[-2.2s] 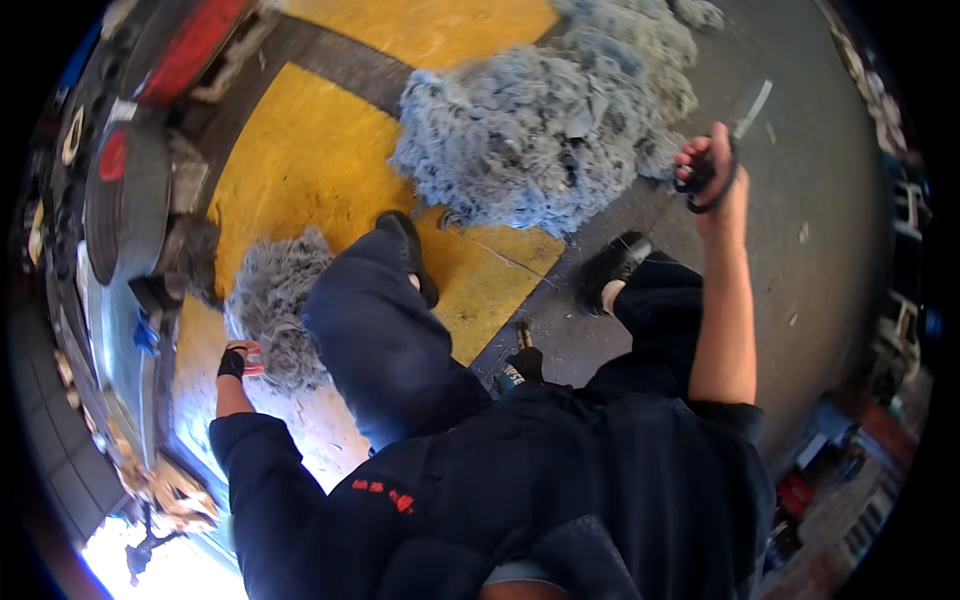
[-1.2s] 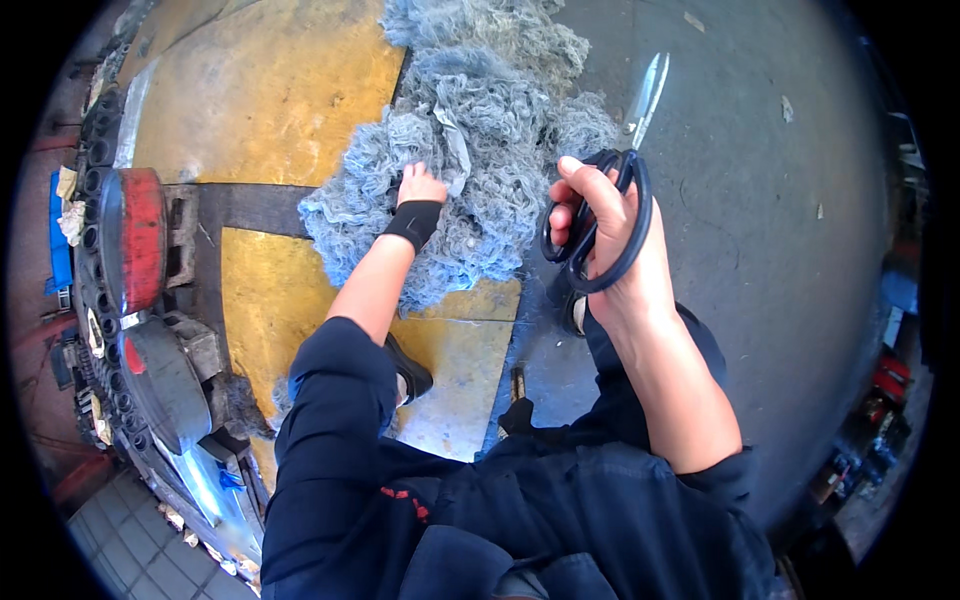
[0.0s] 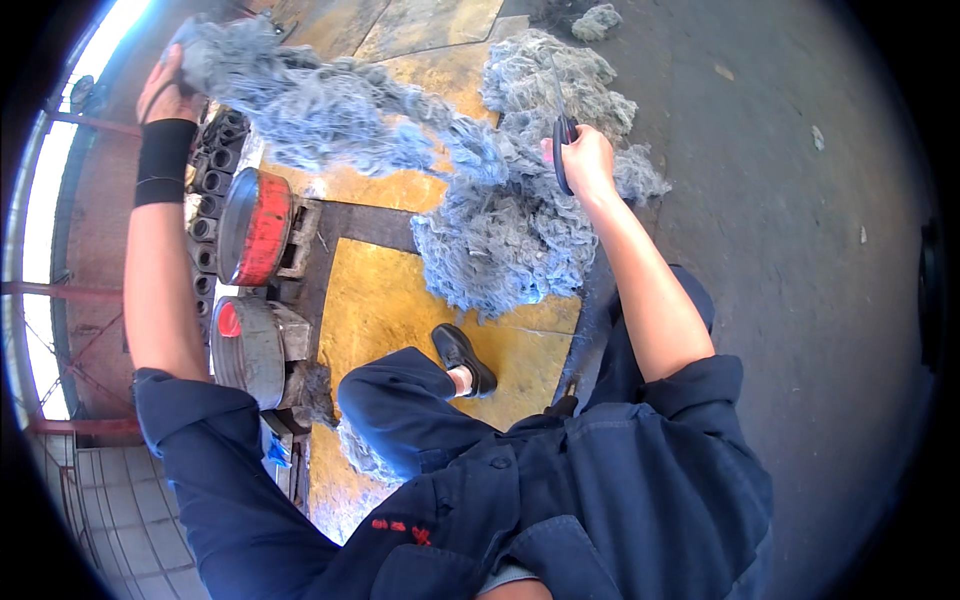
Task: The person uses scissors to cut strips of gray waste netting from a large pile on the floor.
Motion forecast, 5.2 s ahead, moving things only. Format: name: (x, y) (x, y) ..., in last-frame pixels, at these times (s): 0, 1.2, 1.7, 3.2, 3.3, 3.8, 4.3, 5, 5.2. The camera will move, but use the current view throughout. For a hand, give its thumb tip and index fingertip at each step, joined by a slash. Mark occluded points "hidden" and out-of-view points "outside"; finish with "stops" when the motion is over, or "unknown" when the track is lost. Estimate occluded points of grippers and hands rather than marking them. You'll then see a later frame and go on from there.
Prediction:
black-handled scissors: (562, 127) (467, 196) (511, 118) (544, 154) (567, 146) (510, 152) (461, 183) (491, 188) (484, 190)
frayed gray netting strip: (330, 117) (460, 238) (499, 218) (432, 232) (420, 235) (372, 241) (486, 243) (466, 251) (464, 261)
left hand: (161, 52)/(166, 52) (468, 233)/(472, 215) (484, 259)/(483, 269) (305, 225)/(317, 215) (278, 233)/(288, 226) (290, 208)/(297, 208) (460, 229)/(506, 221) (427, 253)/(404, 230) (421, 252)/(417, 252)
right hand: (542, 143)/(557, 143) (475, 222)/(484, 193) (514, 138)/(527, 118) (544, 170)/(557, 165) (567, 155)/(579, 151) (511, 179)/(525, 170) (455, 217)/(461, 208) (478, 218)/(519, 207) (474, 216)/(513, 204)

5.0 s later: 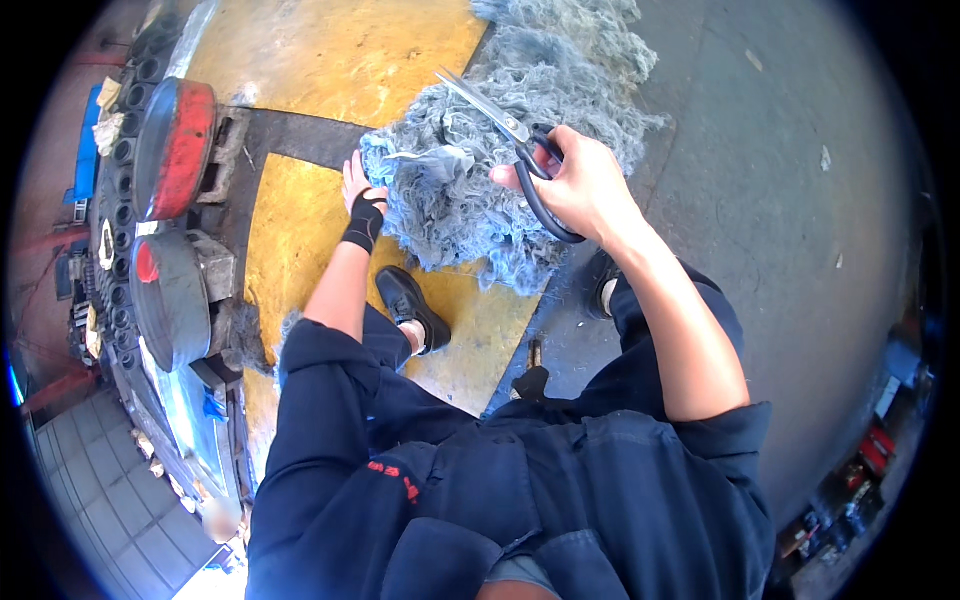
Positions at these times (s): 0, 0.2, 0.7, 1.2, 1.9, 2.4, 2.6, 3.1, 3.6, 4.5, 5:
black-handled scissors: (521, 136) (510, 137) (417, 146) (537, 82) (654, 55) (612, 66) (544, 75) (502, 103) (484, 64) (482, 103) (459, 247)
frayed gray netting strip: (432, 183) (427, 192) (414, 235) (473, 213) (477, 197) (469, 186) (469, 195) (512, 218) (463, 201) (447, 226) (411, 223)
left hand: (384, 183)/(358, 152) (376, 180)/(370, 178) (398, 173)/(406, 176) (377, 200)/(380, 196) (308, 171)/(308, 167) (320, 202)/(323, 196) (351, 221)/(346, 213) (500, 204)/(494, 173) (394, 184)/(398, 171) (433, 201)/(436, 199) (377, 198)/(391, 190)
right hand: (498, 180)/(551, 170) (492, 175)/(544, 163) (418, 210)/(434, 152) (532, 113)/(562, 84) (660, 55)/(680, 56) (577, 90)/(601, 82) (519, 117)/(541, 90) (516, 134)/(522, 100) (491, 94)/(511, 62) (464, 131)/(510, 115) (441, 255)/(483, 289)

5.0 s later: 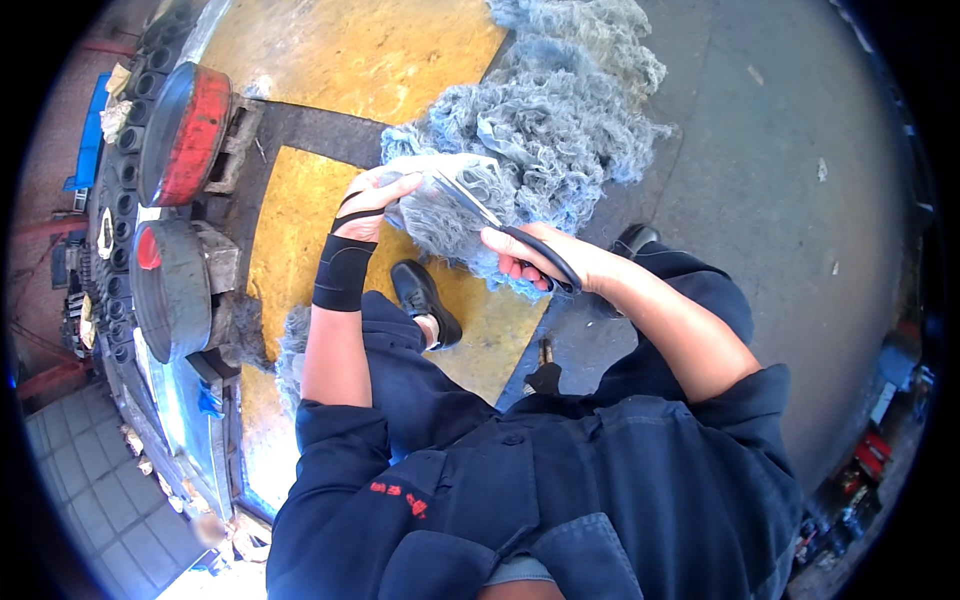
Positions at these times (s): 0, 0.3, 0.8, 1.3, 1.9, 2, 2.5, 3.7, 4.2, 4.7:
black-handled scissors: (498, 228) (494, 234) (484, 229) (486, 227) (486, 230) (481, 231) (478, 217) (537, 229) (596, 130) (702, 122)
frayed gray netting strip: (447, 207) (445, 210) (451, 214) (449, 220) (453, 227) (453, 232) (453, 235) (476, 249) (448, 233) (424, 200)
left hand: (416, 179)/(428, 174) (405, 182)/(417, 173) (417, 187)/(427, 178) (427, 194)/(433, 185) (432, 208)/(442, 203) (436, 213)/(446, 208) (430, 194)/(450, 200) (454, 206)/(470, 212) (362, 216)/(355, 190) (196, 267)/(184, 238)
right hand: (486, 232)/(516, 273) (479, 243)/(519, 275) (467, 234)/(504, 270) (470, 233)/(516, 271) (472, 236)/(522, 272) (467, 235)/(515, 270) (466, 225)/(512, 256) (529, 225)/(536, 237) (588, 154)/(593, 152) (690, 125)/(688, 127)

